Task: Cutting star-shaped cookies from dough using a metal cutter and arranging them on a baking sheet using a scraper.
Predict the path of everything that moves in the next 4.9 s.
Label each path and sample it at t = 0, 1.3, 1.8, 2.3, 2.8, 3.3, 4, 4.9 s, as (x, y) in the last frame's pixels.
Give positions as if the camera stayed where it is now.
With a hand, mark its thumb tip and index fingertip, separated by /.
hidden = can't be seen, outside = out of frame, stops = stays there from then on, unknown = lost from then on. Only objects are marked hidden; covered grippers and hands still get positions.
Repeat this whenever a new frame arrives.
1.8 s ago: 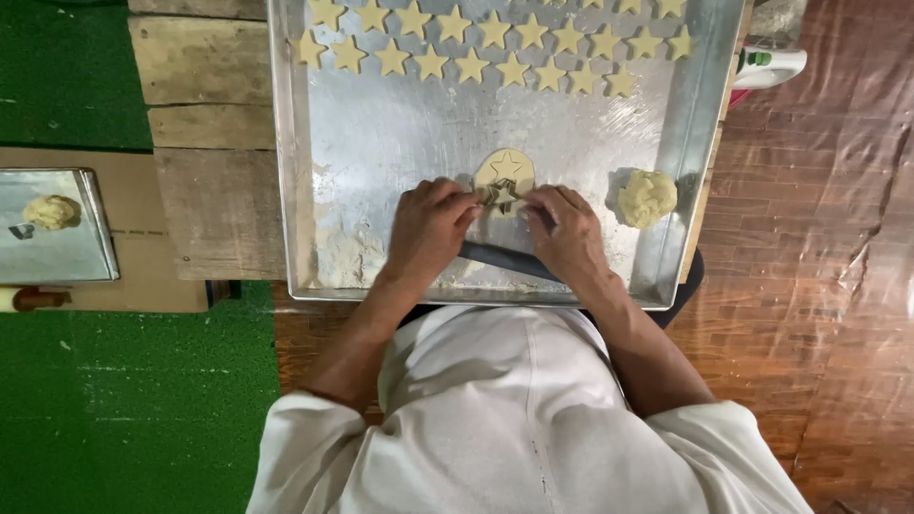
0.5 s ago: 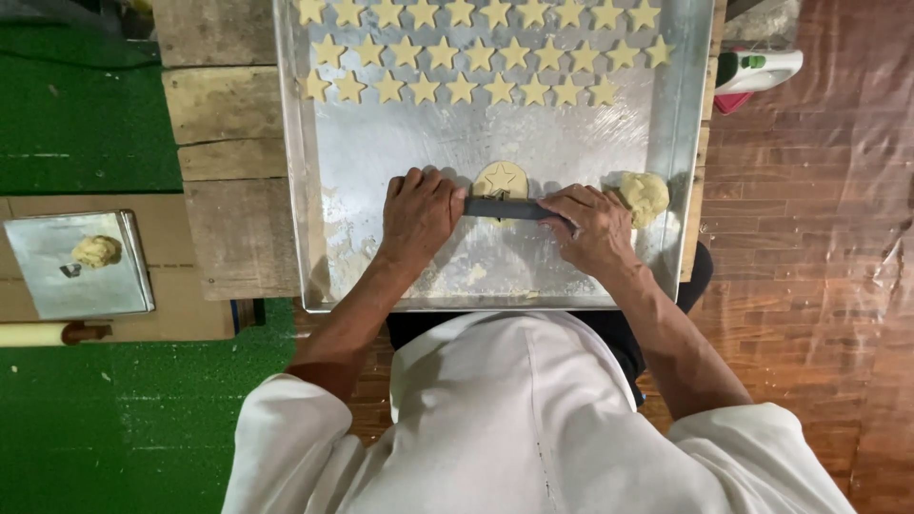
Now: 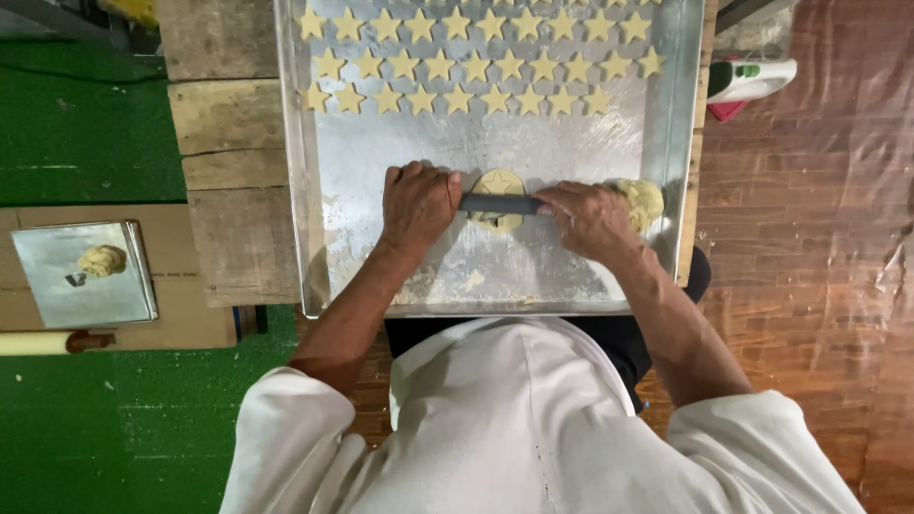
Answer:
dark gray rolling rod: (503, 203) (504, 215) (509, 264) (517, 266) stops
metal star cutter: (493, 216) (493, 216) (493, 216) (495, 213) (521, 207) hidden hidden hidden
left hand: (459, 171)/(442, 200) (467, 179)/(445, 189) (473, 246)/(454, 239) (475, 245)/(467, 244) (459, 226)/(453, 227) (474, 185)/(479, 173) (487, 172)/(493, 171) (491, 192)/(497, 194)
right hand: (550, 203)/(537, 202) (551, 204)/(541, 203) (546, 259)/(541, 244) (515, 223)/(510, 215) (532, 210)/(524, 213) (551, 193)/(544, 192) (517, 179)/(512, 178) (521, 205)/(517, 197)

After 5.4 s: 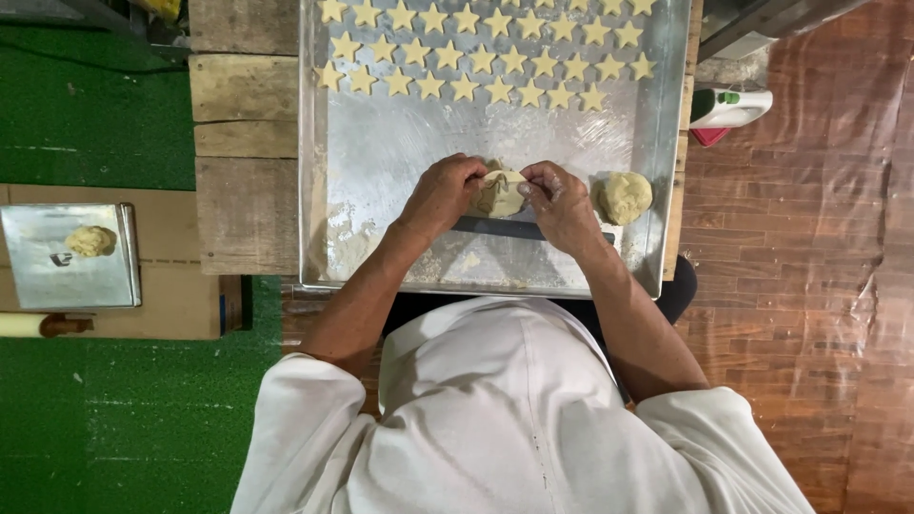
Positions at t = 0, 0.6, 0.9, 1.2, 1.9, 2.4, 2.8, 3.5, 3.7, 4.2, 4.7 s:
flattened dough piece: (498, 194) (499, 200) (496, 207) (498, 224) (504, 265) stops
left hand: (479, 180)/(486, 178) (483, 192)/(487, 188) (477, 200)/(483, 198) (475, 219)/(486, 218) (465, 213)/(474, 210) (458, 208)/(468, 203) (454, 206)/(465, 202) (448, 209)/(457, 205) (457, 199)/(466, 195) (470, 173)/(478, 166) (463, 168)/(473, 161)
right hand: (522, 186)/(521, 180) (523, 192)/(521, 183) (516, 199)/(513, 192) (525, 217)/(520, 213) (512, 171)/(510, 157) (508, 176)/(492, 169) (506, 173)/(496, 169) (505, 174)/(498, 167) (512, 172)/(495, 170) (505, 171)/(500, 166) (504, 175)/(503, 171)

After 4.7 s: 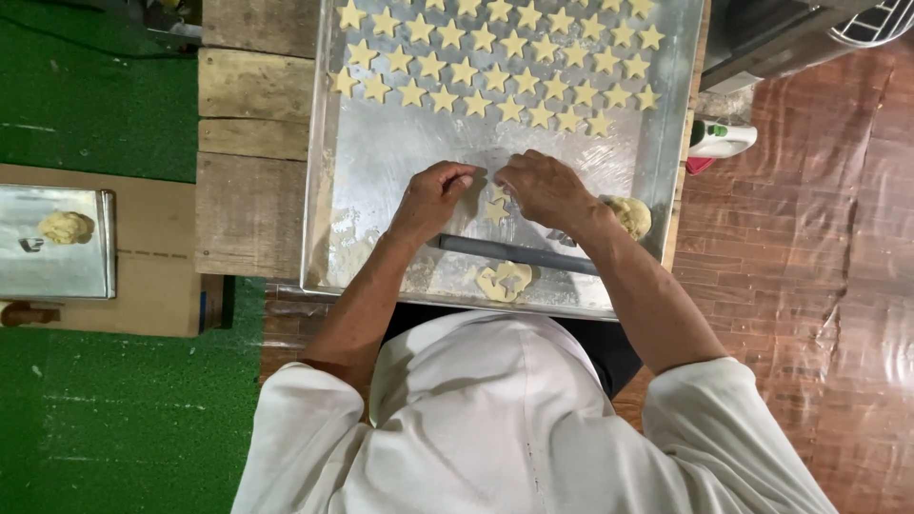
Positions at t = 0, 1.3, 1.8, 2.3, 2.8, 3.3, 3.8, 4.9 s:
star-shaped dough cookie: (498, 193) (536, 204) (548, 222) (561, 213) (577, 209) (638, 121) stops
left hand: (469, 180)/(478, 174) (529, 195)/(534, 196) (543, 206)/(542, 217) (552, 201)/(554, 208) (569, 199)/(573, 203) (518, 193)/(528, 195) (494, 196)/(504, 198) (479, 185)/(481, 180)
right hand: (508, 190)/(506, 186) (549, 196)/(535, 186) (560, 216)/(553, 212) (571, 222)/(572, 205) (579, 214)/(578, 210) (631, 140)/(634, 118) (628, 143)/(635, 133) (626, 149)/(624, 143)

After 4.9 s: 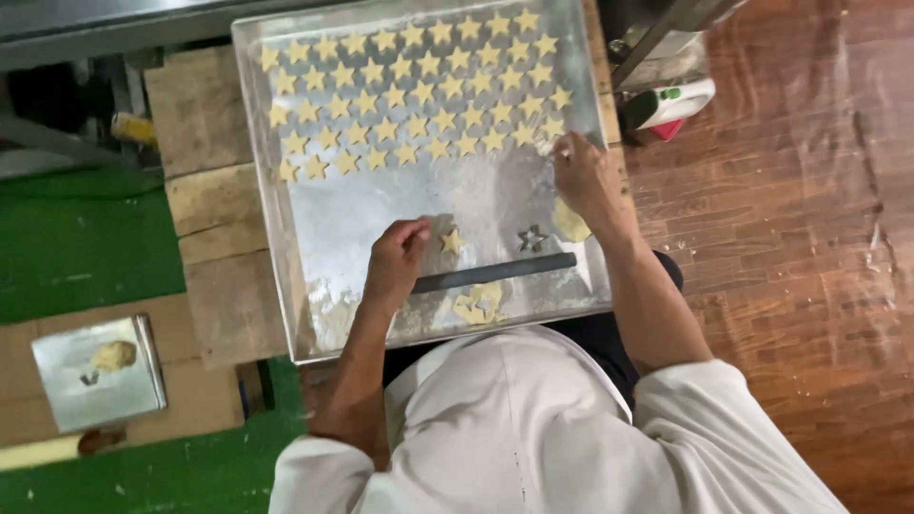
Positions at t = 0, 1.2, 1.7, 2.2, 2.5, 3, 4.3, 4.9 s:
star-shaped dough cookie: (451, 241) (454, 243) (455, 246) (452, 245) (451, 244) hidden (453, 239) (473, 231)
left hand: (426, 230)/(429, 224) (456, 241)/(451, 236) (447, 246)/(448, 242) (432, 248)/(436, 235) (431, 245)/(435, 230) (432, 243)/(431, 232) (454, 241)/(458, 242) (467, 235)/(472, 234)
right hand: (555, 155)/(554, 150) (513, 234)/(507, 228) (547, 230)/(539, 221) (460, 244)/(450, 237) (461, 248)/(453, 237) (459, 247)/(452, 238) (467, 229)/(459, 213) (487, 235)/(482, 228)

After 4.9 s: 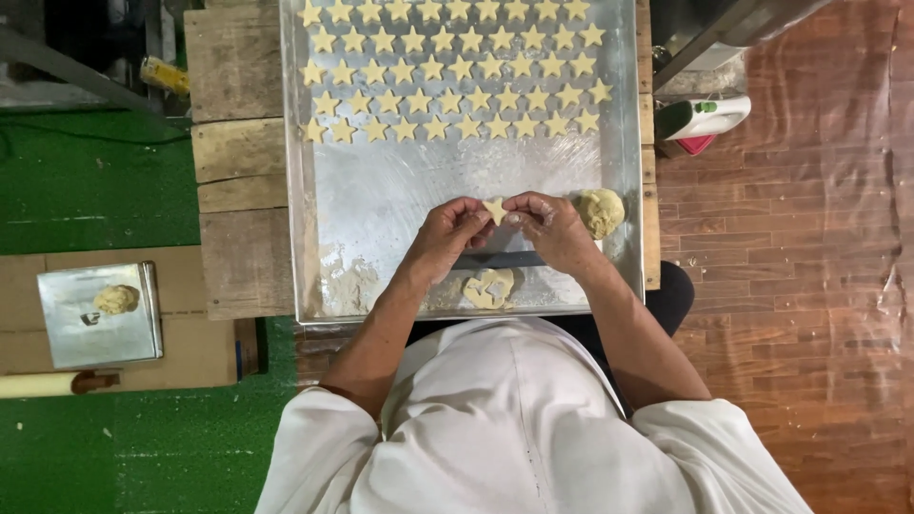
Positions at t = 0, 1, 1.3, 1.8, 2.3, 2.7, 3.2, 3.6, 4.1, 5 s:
star-shaped dough cookie: (496, 210) (523, 210) (549, 173) (596, 152) (596, 156) (608, 150) stops
left hand: (487, 214)/(492, 215) (519, 208)/(516, 211) (541, 175)/(544, 169) (589, 159)/(588, 147) (583, 160)/(585, 149) (599, 152)/(596, 145) (600, 150)/(597, 144) (601, 149)/(600, 142) (508, 275)/(516, 268) (476, 299)/(485, 286)
right hand: (507, 218)/(502, 211) (528, 217)/(531, 194) (592, 228)/(592, 216) (608, 238)/(604, 233) (607, 238)/(605, 235) (609, 239)/(606, 236) (608, 238)/(604, 236) (608, 238)/(604, 234) (574, 251)/(567, 244) (570, 264)/(576, 237)

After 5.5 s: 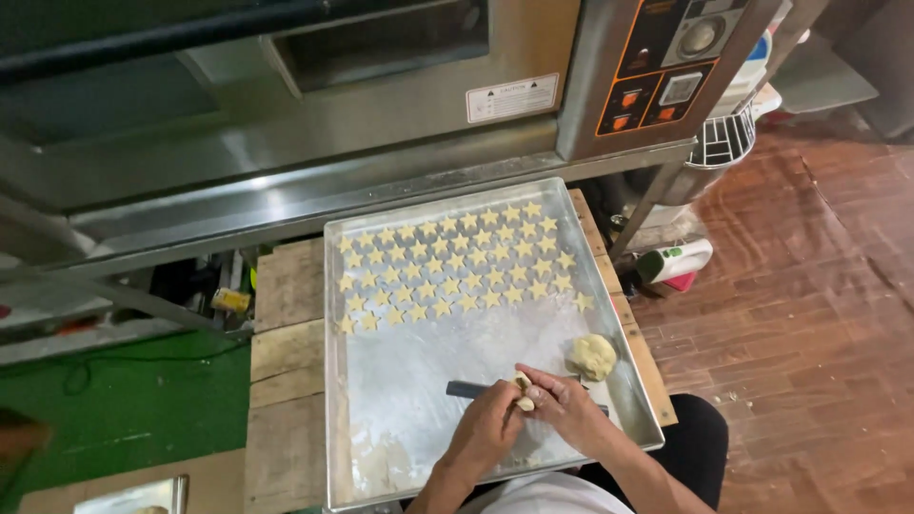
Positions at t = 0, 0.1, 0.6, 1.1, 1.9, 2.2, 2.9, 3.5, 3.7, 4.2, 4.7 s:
flattened dough piece: (523, 393) (523, 389) (533, 376) (529, 361) (524, 356) hidden hidden (595, 364) (568, 360) (539, 353) (530, 356)
left hand: (520, 406)/(517, 409) (522, 400)/(525, 400) (534, 393)/(523, 357) (526, 374)/(529, 349) (521, 357)/(540, 350) (586, 368)/(609, 333) (592, 360)/(601, 349) (579, 341)/(584, 336) (560, 353)/(566, 357) (519, 332)/(519, 295) (531, 359)/(531, 343)
right hand: (529, 391)/(516, 367) (535, 391)/(520, 364) (534, 377)/(532, 372) (537, 357)/(531, 342) (607, 373)/(608, 363) (600, 380)/(611, 351) (607, 392)/(608, 381) (610, 370)/(618, 356) (570, 357)/(572, 346) (549, 346)/(547, 341) (539, 362)/(543, 347)

